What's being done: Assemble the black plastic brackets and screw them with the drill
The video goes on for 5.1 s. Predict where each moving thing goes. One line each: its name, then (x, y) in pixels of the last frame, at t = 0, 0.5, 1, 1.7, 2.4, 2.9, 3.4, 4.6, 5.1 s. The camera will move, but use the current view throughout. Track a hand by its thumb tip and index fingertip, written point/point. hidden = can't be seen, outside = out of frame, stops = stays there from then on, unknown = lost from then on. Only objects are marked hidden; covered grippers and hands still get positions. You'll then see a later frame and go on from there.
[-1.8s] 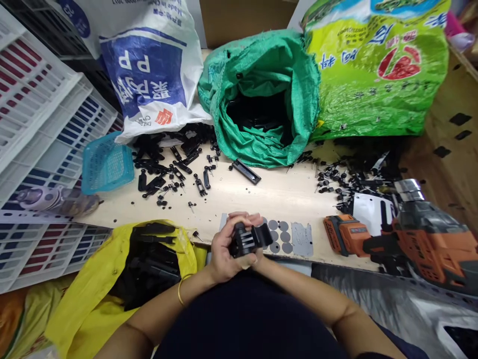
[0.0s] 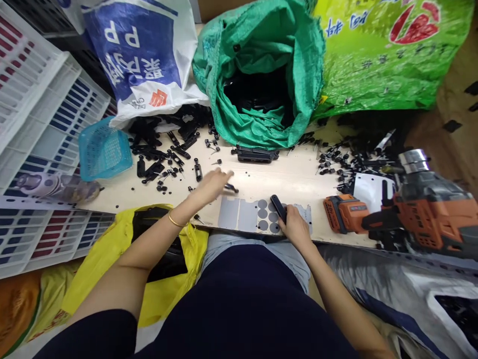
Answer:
short black plastic link: (231, 188) (246, 194) (261, 200) (264, 200) (269, 199) (270, 198) (270, 195) (265, 199) (258, 202)
left hand: (221, 180)/(229, 177) (255, 196)/(261, 198) (259, 202)/(261, 196) (263, 203)/(264, 197) (269, 200)/(269, 196) (271, 201)/(270, 198) (268, 199)/(268, 195) (271, 203)/(271, 197) (264, 207)/(263, 203)
right hand: (279, 216)/(283, 210) (274, 210)/(276, 203) (272, 210)/(273, 196) (273, 210)/(273, 197) (276, 209)/(275, 196) (276, 209)/(275, 196) stops

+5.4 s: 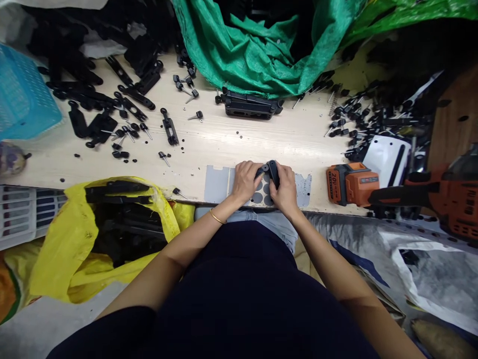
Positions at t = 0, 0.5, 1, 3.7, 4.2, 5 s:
black plastic channel bracket: (273, 174) (275, 174) (276, 173) (270, 183) stops
short black plastic link: (261, 171) (259, 164) (261, 171) (249, 170) stops
left hand: (262, 173)/(263, 168) (261, 165)/(263, 161) (264, 170)/(264, 166) (251, 167)/(255, 162) stops

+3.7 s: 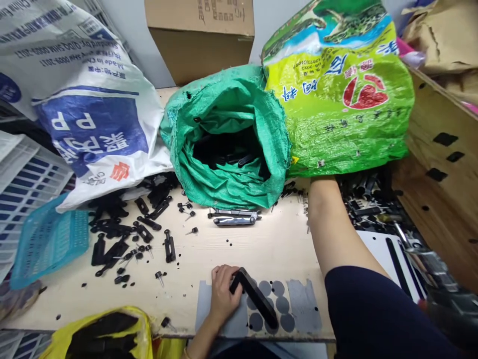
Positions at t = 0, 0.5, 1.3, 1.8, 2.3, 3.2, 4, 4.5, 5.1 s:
black plastic channel bracket: (258, 298) (256, 297) (257, 298) (242, 286) (242, 288) (207, 303) (228, 274) (256, 321) (258, 337)
short black plastic link: (235, 283) (234, 282) (233, 284) (220, 288) hidden hidden outside stops
long black plastic arm with clamp: hidden hidden hidden (293, 248) (258, 274) (273, 284) (297, 323) (282, 314) (291, 322)
left hand: (236, 278)/(240, 270) (238, 278)/(240, 271) (238, 277)/(240, 272) (223, 282)/(220, 261) (233, 286)/(241, 278) (247, 293)/(246, 275) (226, 279)/(230, 262) (257, 338)/(255, 309) (260, 355)/(258, 321)

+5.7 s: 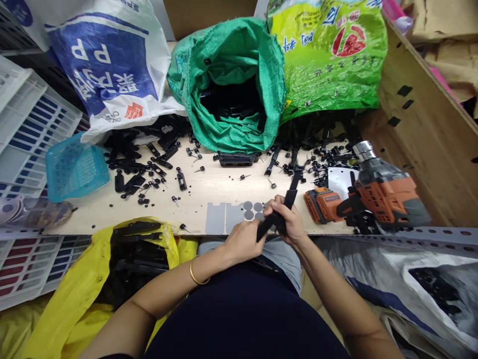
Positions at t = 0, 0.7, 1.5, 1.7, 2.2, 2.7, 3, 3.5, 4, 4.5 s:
black plastic channel bracket: (264, 226) (265, 224) (265, 217) (261, 218) (249, 205) (248, 204) (242, 205) (242, 205) (228, 207) (237, 208)
long black plastic arm with clamp: (291, 194) (286, 193) (284, 192) (278, 190) (271, 210) (274, 207) (268, 208) (271, 205) stops
black knob screw: (243, 177) (243, 177) (243, 177) (243, 177) (243, 177) (243, 177) (243, 177) (228, 187) (218, 204) hidden
left hand: (265, 234)/(264, 231) (264, 236)/(262, 231) (260, 227)/(258, 224) (258, 230)/(255, 226) (243, 211)/(250, 201) (244, 207)/(250, 203) (241, 195)/(247, 184) (228, 190)/(233, 185) (213, 204)/(219, 205) (221, 208)/(225, 211)
right hand: (270, 202)/(275, 213) (268, 202)/(273, 212) (268, 195)/(271, 204) (261, 196)/(267, 204) (273, 213)/(274, 214) (260, 211)/(258, 202) (271, 183)/(271, 180) (268, 203)/(264, 200) (253, 201)/(255, 200) (258, 210)/(258, 200)

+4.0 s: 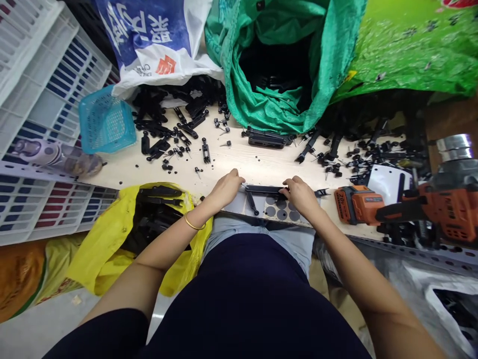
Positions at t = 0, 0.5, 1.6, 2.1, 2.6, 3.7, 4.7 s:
black plastic channel bracket: (264, 189) (275, 192) (269, 184) (252, 185) (258, 176) (277, 230) (293, 192)
short black plastic link: (252, 202) (256, 210) (252, 193) (251, 187) (250, 181) hidden hidden
long black plastic arm with clamp: (299, 195) (300, 193) (303, 199) (301, 204) (301, 204) (281, 233) (306, 192)
left hand: (239, 183)/(244, 186) (247, 190)/(250, 194) (253, 182)/(255, 173) (254, 195)/(247, 177) (247, 190)/(247, 173) (254, 223)/(277, 211) (302, 203)/(303, 181)
right hand: (279, 189)/(281, 188) (283, 199)/(285, 189) (287, 199)/(280, 185) (261, 188)/(256, 169) (257, 182)/(250, 166) (282, 240)/(290, 237) unknown

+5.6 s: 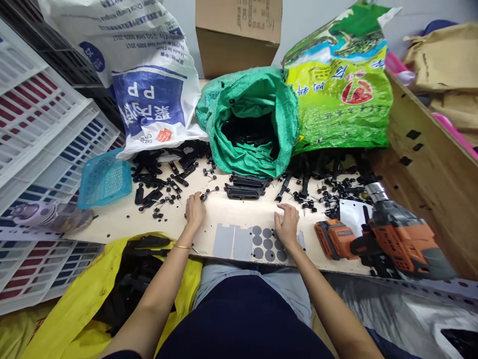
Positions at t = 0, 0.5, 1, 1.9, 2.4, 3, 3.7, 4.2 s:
short black plastic link: (202, 197) (219, 207) (219, 206) (228, 227) (255, 229) (259, 229) (256, 228) (256, 227)
black plastic channel bracket: hidden hidden (261, 149) (265, 238) (267, 227) (267, 231) (264, 227) (264, 226)
left hand: (202, 204)/(201, 195) (219, 212)/(220, 208) (220, 210)/(219, 204) (229, 222)/(232, 220) (255, 229)/(258, 220) stops
right hand: (276, 213)/(276, 205) (261, 148)/(257, 139) (264, 149)/(261, 141) (258, 226)/(260, 226) (267, 228)/(269, 226) (266, 233)/(263, 223) (263, 231)/(260, 221) (262, 231)/(260, 221)

